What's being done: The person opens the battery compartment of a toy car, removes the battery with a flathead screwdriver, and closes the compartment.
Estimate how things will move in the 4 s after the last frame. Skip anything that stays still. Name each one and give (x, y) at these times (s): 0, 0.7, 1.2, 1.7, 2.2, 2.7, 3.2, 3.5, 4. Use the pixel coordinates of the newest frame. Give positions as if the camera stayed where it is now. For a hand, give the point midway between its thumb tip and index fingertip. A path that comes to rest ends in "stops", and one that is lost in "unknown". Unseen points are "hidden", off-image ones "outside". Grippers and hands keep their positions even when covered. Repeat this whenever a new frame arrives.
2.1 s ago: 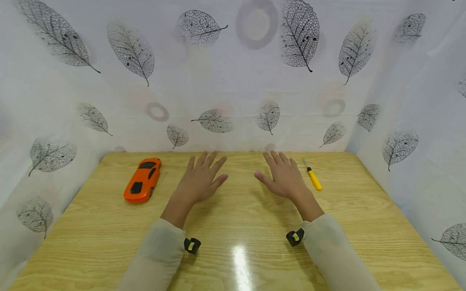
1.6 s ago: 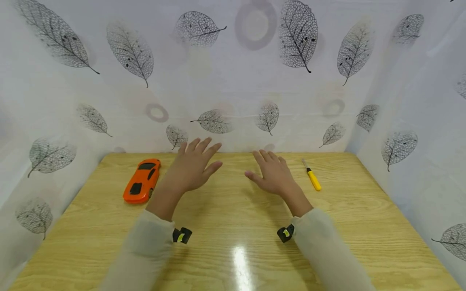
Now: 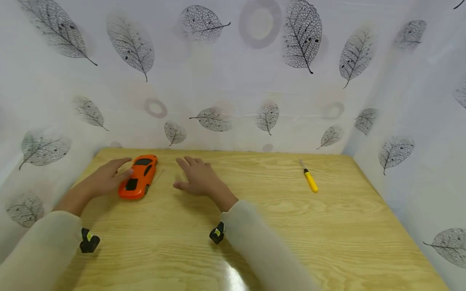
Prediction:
orange toy car: (139, 176) (137, 176) (137, 176) (139, 176) (145, 176) (155, 175) (165, 176) (172, 175) (185, 176)
left hand: (132, 165) (128, 167) (130, 171) (131, 171) (138, 171) (147, 171) (157, 171) (164, 171) (177, 172)
right hand: (174, 171) (143, 180) (140, 181) (139, 182) (144, 184) (154, 184) (165, 183) (172, 183) (187, 184)

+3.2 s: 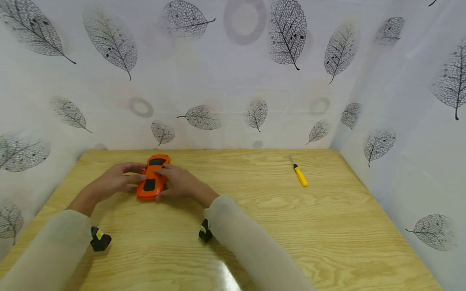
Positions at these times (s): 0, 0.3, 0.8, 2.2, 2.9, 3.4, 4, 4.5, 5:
orange toy car: (153, 177) (160, 176) (174, 176) (223, 179) (238, 184) (238, 184) (238, 184) stops
left hand: (145, 172) (152, 172) (166, 172) (216, 176) (231, 181) (231, 181) (231, 181) (233, 182) (231, 175)
right hand: (154, 185) (161, 184) (176, 184) (228, 188) (245, 193) (244, 193) (244, 192) (250, 190) (252, 190)

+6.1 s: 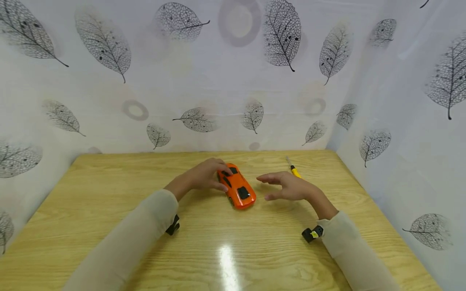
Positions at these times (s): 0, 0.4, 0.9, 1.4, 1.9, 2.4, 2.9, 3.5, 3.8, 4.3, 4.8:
orange toy car: (238, 185) (235, 184) (235, 183) (234, 183) (233, 182) (230, 185) (229, 187) (228, 192) (227, 195) (228, 199) (228, 200)
left hand: (230, 184) (227, 185) (227, 184) (227, 185) (226, 184) (220, 189) (218, 193) (214, 199) (209, 202) (207, 206) (207, 209)
right hand: (261, 189) (268, 191) (256, 198) (240, 201) (239, 199) (245, 194) (245, 194) (246, 197) (247, 199) (248, 206) (248, 206)

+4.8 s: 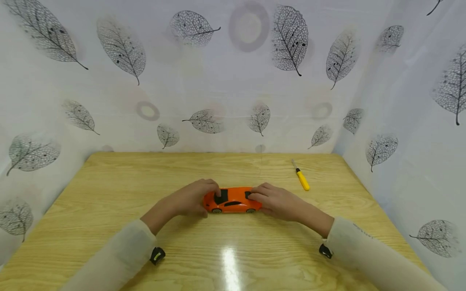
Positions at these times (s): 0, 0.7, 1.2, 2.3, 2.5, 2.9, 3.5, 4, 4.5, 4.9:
orange toy car: (234, 200) (234, 198) (234, 196) (235, 190) (235, 187) (234, 184) (235, 181) stops
left hand: (213, 208) (214, 206) (215, 202) (214, 192) (214, 190) (213, 185) (213, 180) (212, 176) stops
right hand: (253, 206) (254, 202) (255, 198) (256, 189) (256, 187) (255, 184) (255, 180) (254, 176) stops

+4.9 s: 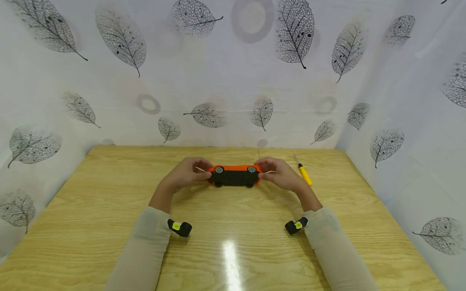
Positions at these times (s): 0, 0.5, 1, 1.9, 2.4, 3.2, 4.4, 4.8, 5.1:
left hand: (211, 172) (209, 170) (207, 170) (207, 172) (207, 171) (206, 171) (213, 183) (210, 184) (209, 181)
right hand: (257, 170) (256, 170) (254, 169) (253, 171) (253, 173) (256, 174) (248, 180) (248, 182) (248, 186)

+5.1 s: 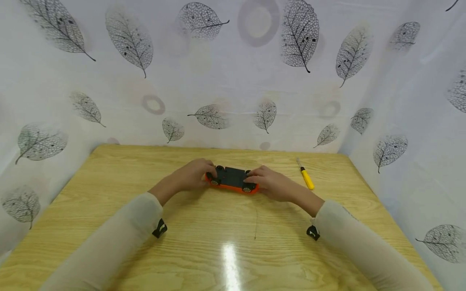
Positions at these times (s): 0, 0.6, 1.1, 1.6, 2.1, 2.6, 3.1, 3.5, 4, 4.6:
left hand: (212, 182) (214, 174) (218, 177) (221, 182) (224, 181) (226, 183) (226, 177) (222, 172) (226, 174) (226, 177)
right hand: (250, 187) (242, 196) (242, 195) (239, 196) (235, 202) (233, 207) stops

